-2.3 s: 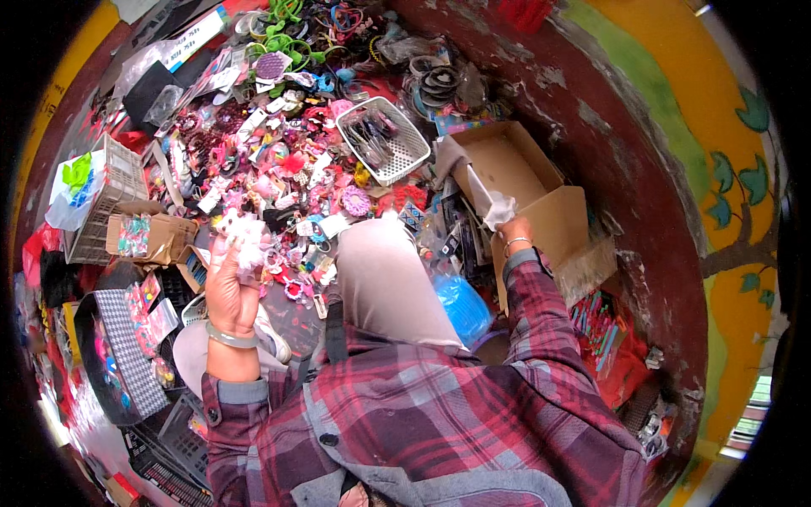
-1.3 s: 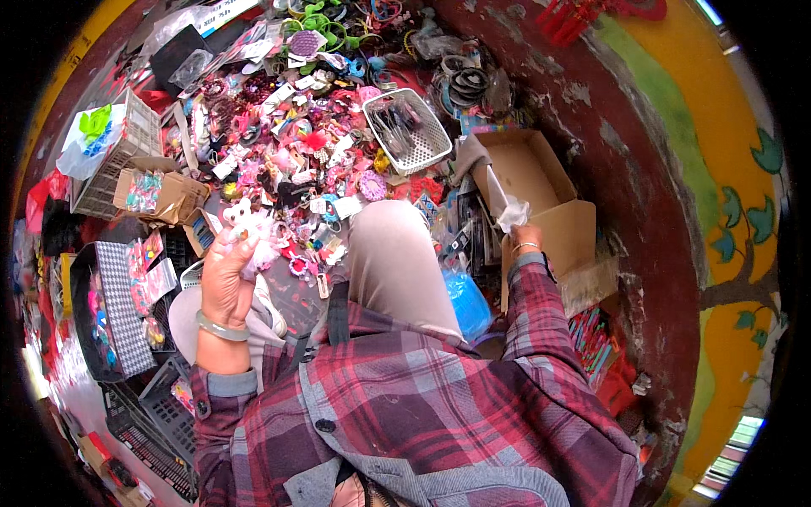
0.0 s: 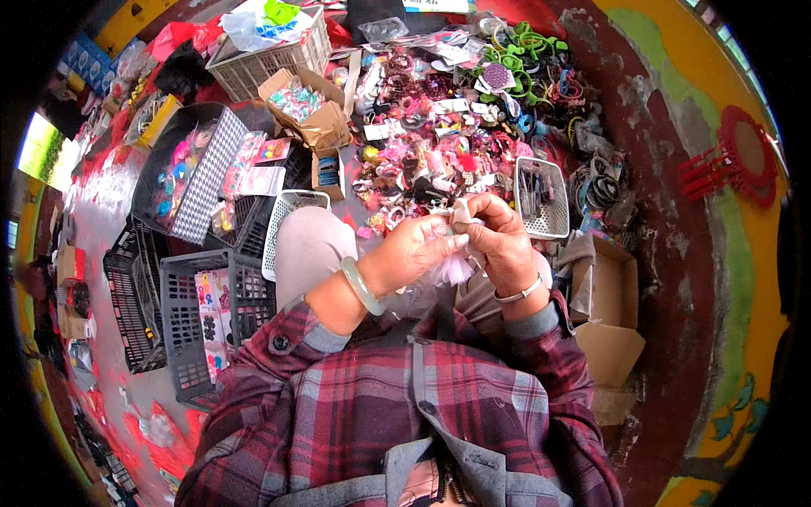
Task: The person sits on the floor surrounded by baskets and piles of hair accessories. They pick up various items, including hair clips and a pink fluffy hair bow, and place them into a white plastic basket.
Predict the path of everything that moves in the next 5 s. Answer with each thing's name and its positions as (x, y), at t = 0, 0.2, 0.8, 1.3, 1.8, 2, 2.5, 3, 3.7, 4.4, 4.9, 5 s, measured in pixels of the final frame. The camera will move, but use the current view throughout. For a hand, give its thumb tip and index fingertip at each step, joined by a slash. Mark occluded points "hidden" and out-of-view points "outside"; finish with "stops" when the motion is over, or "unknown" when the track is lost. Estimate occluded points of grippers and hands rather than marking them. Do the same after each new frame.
pink fluffy hair clip with white bear: (450, 262) (449, 260) (439, 269) (430, 264) (426, 267) (423, 271) (416, 265) (420, 255) (409, 246) (407, 236) (421, 224) (422, 225)
small white wiping cloth: (463, 218) (465, 222) (462, 248) (460, 244) (462, 225) (450, 239) (457, 239) (438, 225) (488, 216) (476, 227) (453, 232) (454, 229)
left hand: (461, 239)/(474, 233) (458, 236)/(471, 238) (450, 257)/(459, 253) (439, 236)/(454, 234) (444, 235)/(462, 228) (444, 248)/(464, 241) (433, 237)/(450, 234) (432, 222)/(451, 219) (421, 221)/(441, 219) (411, 208)/(428, 205) (425, 214)/(435, 204) (428, 220)/(436, 210)
right hand: (465, 222)/(467, 216) (465, 216)/(467, 210) (465, 223)/(468, 219) (471, 222)/(469, 212) (473, 220)/(468, 208) (464, 239)/(454, 233) (464, 232)/(457, 225) (456, 237)/(445, 230) (490, 208)/(477, 202) (484, 222)/(470, 213) (462, 228)/(451, 215) (462, 224)/(452, 213)

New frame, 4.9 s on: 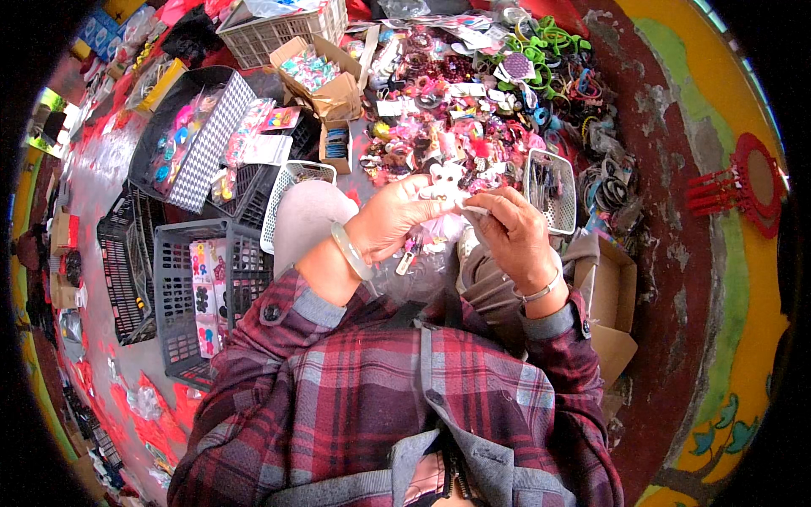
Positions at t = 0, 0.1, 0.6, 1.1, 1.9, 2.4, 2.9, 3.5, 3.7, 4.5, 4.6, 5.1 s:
pink fluffy hair clip with white bear: (442, 208) (442, 208) (442, 217) (423, 192) (452, 211) (424, 185) (452, 179) (441, 194) (437, 193) (433, 197) stops
small white wiping cloth: (475, 219) (478, 216) (468, 213) (574, 257) (578, 318) hidden hidden hidden hidden hidden hidden hidden
left hand: (448, 197)/(458, 187) (450, 204)/(458, 194) (446, 214)/(457, 206) (421, 194)/(429, 180) (449, 208)/(456, 189) (428, 199)/(438, 171) (277, 177)/(283, 177) (282, 169)/(282, 165) stops
right hand: (484, 216)/(475, 202) (485, 212)/(477, 199) (481, 205)/(473, 200) (596, 242)/(592, 233) (587, 292)/(589, 297) (433, 169)/(417, 161) (469, 152)/(458, 151) (453, 156)/(444, 163) (449, 161)/(440, 164) (442, 160)/(434, 169) stops

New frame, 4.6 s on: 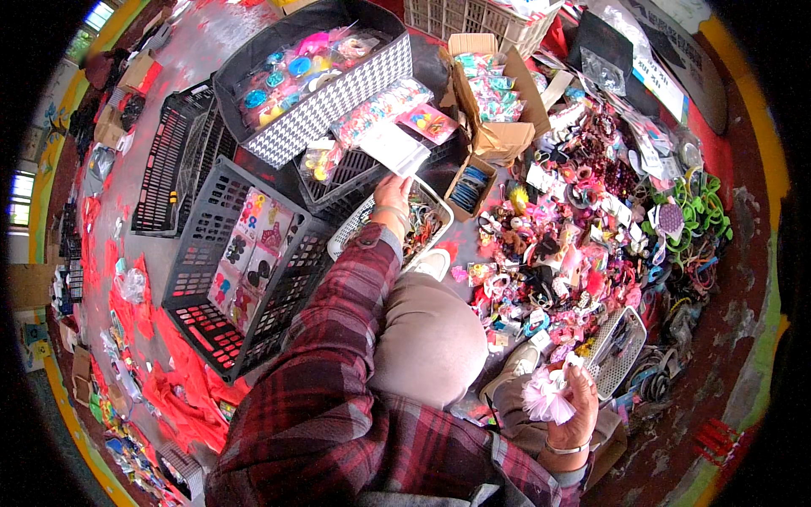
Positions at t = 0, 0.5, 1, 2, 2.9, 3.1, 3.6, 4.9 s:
pink fluffy hair clip with white bear: (549, 393) (547, 392) (547, 391) (546, 394) (555, 404) (593, 365) (631, 414) (612, 394)
small clear plastic bag: hidden (403, 157) (410, 160) (417, 172) (481, 205) (565, 252) (636, 350) (633, 326)
left hand: (401, 175)/(400, 169) (402, 169)/(401, 167) (391, 155)/(406, 172) (412, 177)/(415, 179) (461, 205)/(475, 200) (512, 248)/(534, 246) (617, 350)/(617, 347) (626, 289)/(654, 299)
right hand: (582, 365)/(568, 364) (577, 367)/(565, 364) (576, 365)/(563, 364) (576, 368)/(564, 366) (582, 380)/(581, 371) (601, 359)/(587, 361) (665, 369)/(662, 346) (647, 342)/(644, 334)

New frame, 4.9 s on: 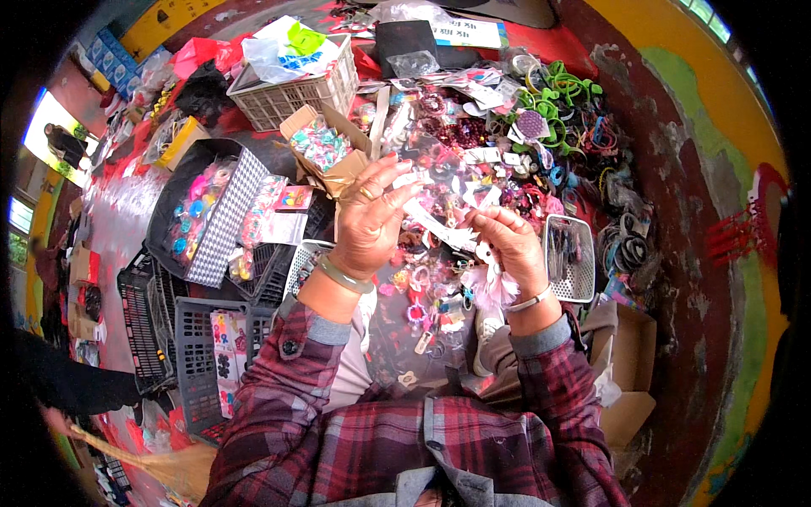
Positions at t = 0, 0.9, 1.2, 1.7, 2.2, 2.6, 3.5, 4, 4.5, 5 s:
pink fluffy hair clip with white bear: (489, 275) (511, 288) (504, 290) (493, 290) (493, 283) (492, 275) (490, 280) (505, 296) (494, 286) (484, 282)
small clear plastic bag: (440, 215) (450, 250) (446, 259) (445, 255) (449, 255) (455, 236) (438, 190) (452, 234) (456, 247) (454, 236)
left hand: (403, 199)/(418, 187) (434, 237)/(444, 242) (439, 242)/(449, 250) (441, 242)/(449, 241) (441, 236)/(447, 238) (435, 224)/(435, 217) (434, 233)/(446, 218) (452, 258)/(461, 218) (450, 243)/(459, 237) (450, 229)/(454, 231)
right hand: (478, 217)/(470, 215) (476, 249)/(471, 241) (469, 251)/(463, 255) (461, 248)/(456, 253) (469, 240)/(465, 242) (483, 219)/(481, 214) (479, 215)/(469, 209) (479, 260)/(469, 258) (471, 243)/(471, 242) (460, 240)/(467, 239)

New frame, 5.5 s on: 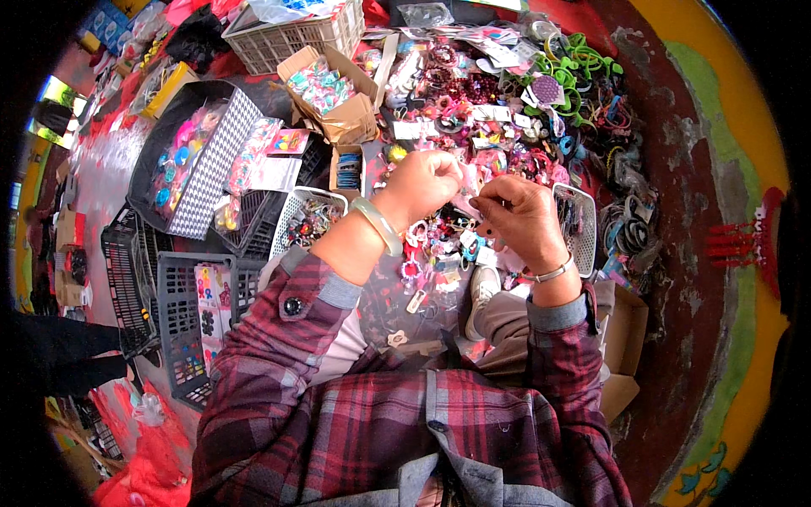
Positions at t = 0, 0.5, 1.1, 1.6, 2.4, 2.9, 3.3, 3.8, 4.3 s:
pink fluffy hair clip with white bear: (501, 246) (504, 246) (479, 186) (492, 181) (489, 182) (479, 184) (492, 175) (485, 174) (480, 178)
small clear plastic bag: (466, 190) (467, 195) (465, 229) (469, 202) (467, 197) (467, 199) (470, 195) stops
left hand: (451, 186)/(459, 188) (451, 201)/(456, 197) (471, 228)/(480, 225) (471, 185)/(478, 182) (455, 191)/(455, 192) (452, 193)/(453, 195) (449, 193)/(458, 193) (449, 195)/(455, 189) (452, 194)/(450, 188)
right hand: (480, 203)/(482, 203) (481, 205)/(486, 207) (494, 170)/(492, 164) (507, 175)/(494, 166) (504, 197)/(503, 187) (499, 203)/(500, 184) (509, 196)/(510, 171) (504, 190)/(508, 169) (493, 197)/(495, 175)

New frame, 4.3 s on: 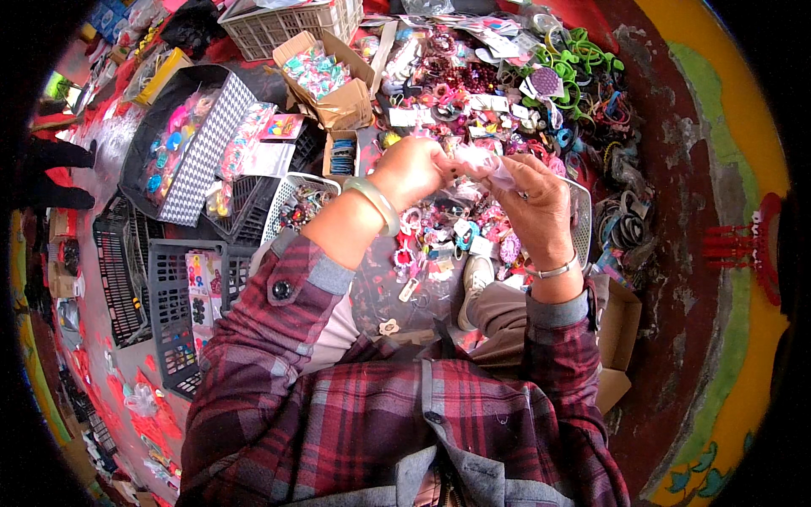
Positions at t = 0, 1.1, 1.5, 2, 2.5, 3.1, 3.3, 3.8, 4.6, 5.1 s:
pink fluffy hair clip with white bear: (479, 165) (484, 179) (487, 191) (491, 167) (485, 146) (495, 138) (501, 139) (494, 138) (493, 142) (498, 143)
small clear plastic bag: (465, 179) (471, 187) (472, 193) (468, 160) (461, 106) (465, 106) (470, 105) (468, 106) (460, 110) (465, 115)
left hand: (449, 181)/(447, 175) (473, 171)/(473, 187) (476, 173)/(479, 173) (456, 126)/(454, 121) (451, 112)/(476, 116) (460, 130)/(484, 131) (468, 135)/(490, 135) (482, 153)/(497, 151) (453, 127)/(471, 123) (460, 130)/(481, 131)
right hand: (492, 184)/(494, 162) (485, 186)/(491, 177) (484, 206)/(481, 199) (501, 168)/(491, 156) (508, 154)/(497, 137) (510, 150)/(501, 135) (513, 151)/(505, 134) (514, 159)/(505, 143) (507, 157)/(499, 143) (497, 164)/(495, 141)

